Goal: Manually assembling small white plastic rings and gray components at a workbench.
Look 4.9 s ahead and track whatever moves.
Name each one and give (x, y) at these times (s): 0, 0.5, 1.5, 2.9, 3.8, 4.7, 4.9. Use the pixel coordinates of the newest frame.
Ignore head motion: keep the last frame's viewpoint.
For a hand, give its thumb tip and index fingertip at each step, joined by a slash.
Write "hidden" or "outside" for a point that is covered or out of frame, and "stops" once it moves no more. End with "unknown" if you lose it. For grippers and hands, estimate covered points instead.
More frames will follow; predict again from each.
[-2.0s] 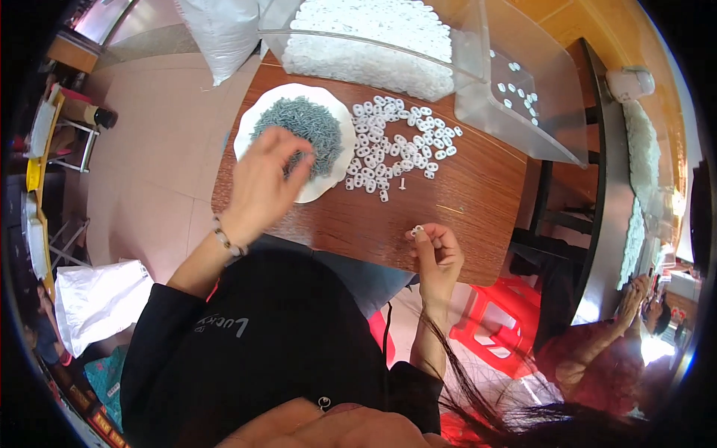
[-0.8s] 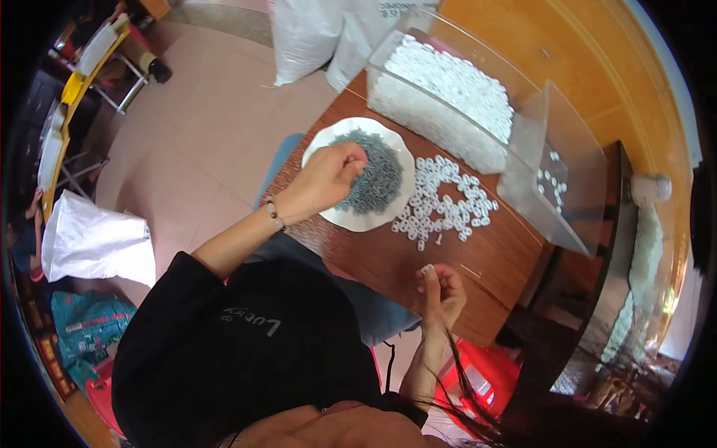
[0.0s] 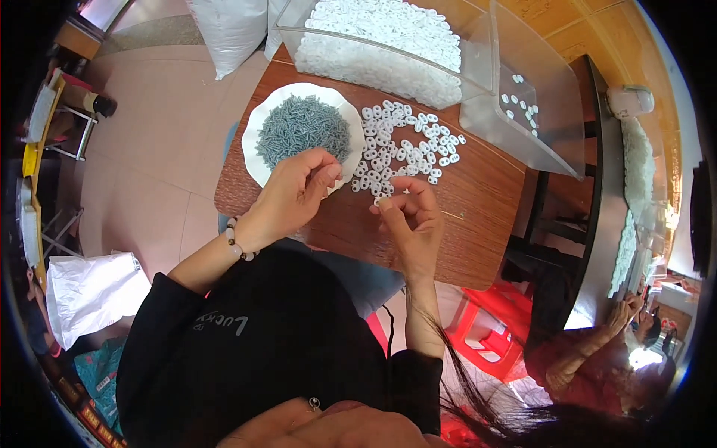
small white two-hole plastic piece: (380, 202) hidden hidden (374, 224) stops
left hand: (337, 173)/(334, 178) (348, 190)/(348, 190) (310, 188)/(312, 194) (361, 221)/(358, 223) (361, 223)/(357, 226) (360, 212)/(360, 224) (362, 217)/(361, 224)
right hand: (389, 199)/(387, 196) (360, 194)/(352, 197) (331, 159)/(334, 154) (379, 227)/(379, 215) stops

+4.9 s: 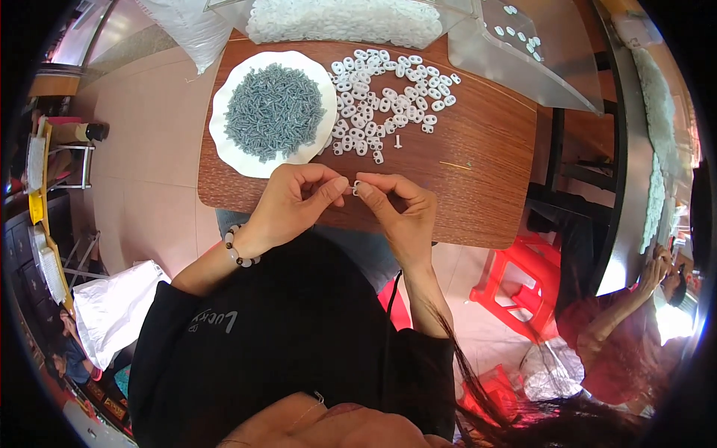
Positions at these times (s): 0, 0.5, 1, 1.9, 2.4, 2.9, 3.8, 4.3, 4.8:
small white two-hole plastic piece: (357, 187) (354, 188) (357, 190) (413, 204) (414, 206) (412, 197) (377, 195) stops
small gray pins: hidden (348, 187) (351, 191) (406, 201) (407, 203) (405, 194) (368, 192) stops
white oval plastic cap: hidden hidden hidden hidden hidden (388, 124) (357, 184) stops
left hand: (344, 183)/(348, 191) (347, 184)/(348, 193) (346, 186)/(348, 198) (379, 165)/(381, 153) (397, 123)/(400, 112) (386, 129)/(383, 124) (343, 180)/(358, 175) stops
right hand: (364, 189)/(362, 177) (361, 191)/(359, 178) (363, 191)/(362, 180) (419, 206)/(418, 197) (417, 207)/(419, 197) (416, 198)/(417, 187) (383, 195)/(384, 183) stops

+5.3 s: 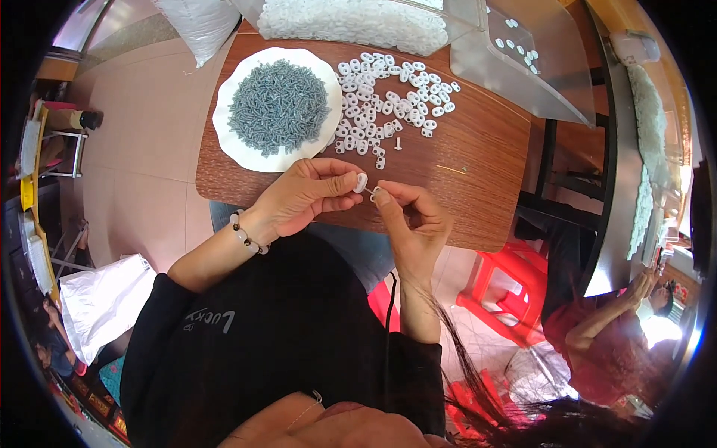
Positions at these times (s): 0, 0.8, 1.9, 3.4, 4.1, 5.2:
small white two-hole plastic piece: (374, 194) (375, 193) (376, 221) hidden hidden (387, 210)
white oval plastic cap: (360, 183) (362, 183) (371, 219) (373, 233) (383, 227) (385, 209)
left hand: (349, 175)/(360, 176) (353, 180)/(360, 177) (365, 210)/(370, 211) (374, 226)/(373, 240) (381, 223)/(381, 239) (380, 195)/(377, 220)
right hand: (380, 196)/(384, 184) (380, 196)/(384, 186) (369, 234)/(363, 187) (366, 241)/(366, 208) (375, 232)/(372, 207) (374, 225)/(379, 182)

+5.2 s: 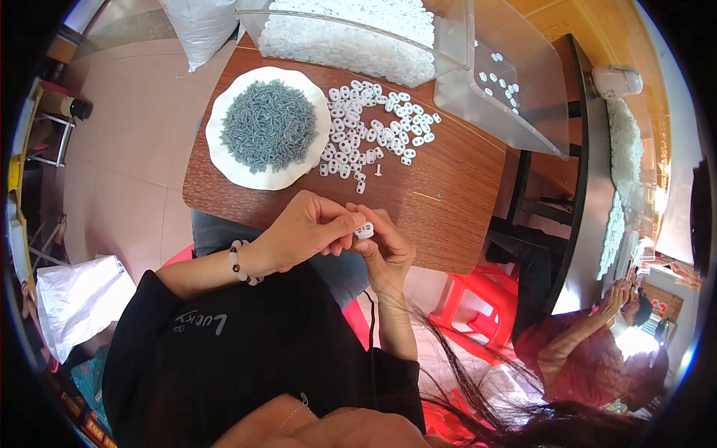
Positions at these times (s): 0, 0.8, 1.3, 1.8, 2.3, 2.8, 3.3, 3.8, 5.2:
small white two-hole plastic piece: hidden hidden hidden hidden hidden hidden (370, 157) (355, 194) (377, 222)
left hand: (360, 218)/(356, 241) (362, 225)/(356, 246) (363, 227)/(354, 249) (366, 217)/(365, 238) (384, 434)/outside (324, 240)/(330, 244) (331, 234)/(333, 233) (343, 197)/(349, 208) (251, 144)/(251, 128)
right hand: (353, 246)/(360, 206) (362, 252)/(357, 213) (373, 241)/(356, 213) (362, 238)/(375, 214) (543, 112)/(553, 110) (405, 172)/(408, 166) (375, 161)/(379, 152) (361, 198)/(363, 190) (377, 226)/(380, 220)

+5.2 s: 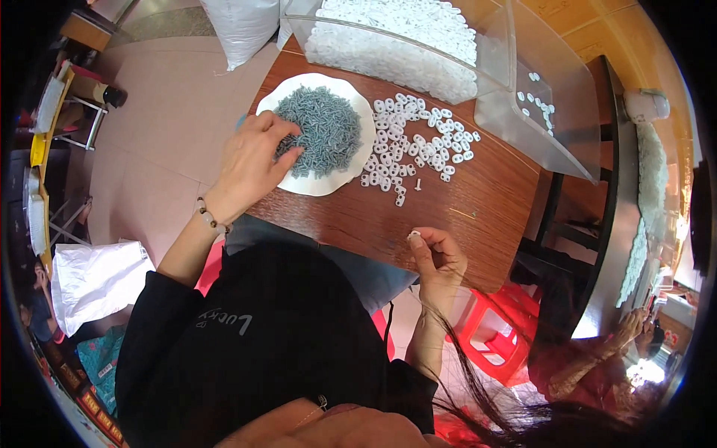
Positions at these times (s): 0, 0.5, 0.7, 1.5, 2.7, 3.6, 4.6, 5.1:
small white two-hole plastic piece: (413, 235) (404, 231) (399, 221) (369, 210) (381, 203) (397, 223) (391, 217) (388, 219)
small gray pins: hidden hidden hidden (366, 191) hidden (389, 220) (385, 216) (386, 215)
left hand: (295, 148)/(296, 133) (303, 135)/(300, 134) (325, 141)/(327, 145) (362, 188)/(366, 185) (362, 181)/(360, 188) (388, 214)/(381, 216) stops
right hand: (413, 239)/(416, 234) (405, 234)/(406, 229) (401, 222)/(401, 218) (377, 203)/(367, 199) (385, 206)/(387, 192) (405, 225)/(403, 220) (397, 221)/(396, 218) (393, 222)/(393, 218)

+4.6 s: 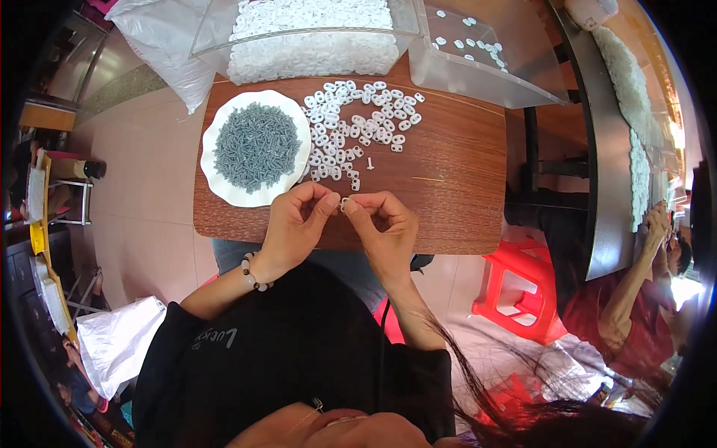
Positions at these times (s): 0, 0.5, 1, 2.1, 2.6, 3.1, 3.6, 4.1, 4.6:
small white two-hole plastic piece: (345, 204) (343, 206) (347, 201) (346, 202) (400, 211) (403, 213) (396, 203) (377, 208) (365, 214)
small gray pins: (341, 204) (340, 203) (340, 202) (341, 204) (393, 210) (396, 212) (389, 202) (369, 207) (358, 213)
white oval plastic cap: hidden hidden hidden hidden hidden hidden (347, 157) (338, 212) (333, 209)
left hand: (337, 199)/(336, 204) (337, 200)/(335, 206) (327, 192)/(335, 204) (334, 200)/(336, 203) (353, 153)/(359, 139) (362, 137)/(364, 134) (342, 154)/(354, 145) (330, 211)/(343, 209) (323, 203)/(336, 204)
right hand: (351, 205)/(351, 203) (348, 208)/(348, 204) (352, 202)/(352, 199) (351, 205)/(353, 200) (404, 213)/(405, 209) (409, 215)/(409, 211) (400, 204)/(400, 200) (383, 209)/(382, 203) (372, 215)/(370, 212)

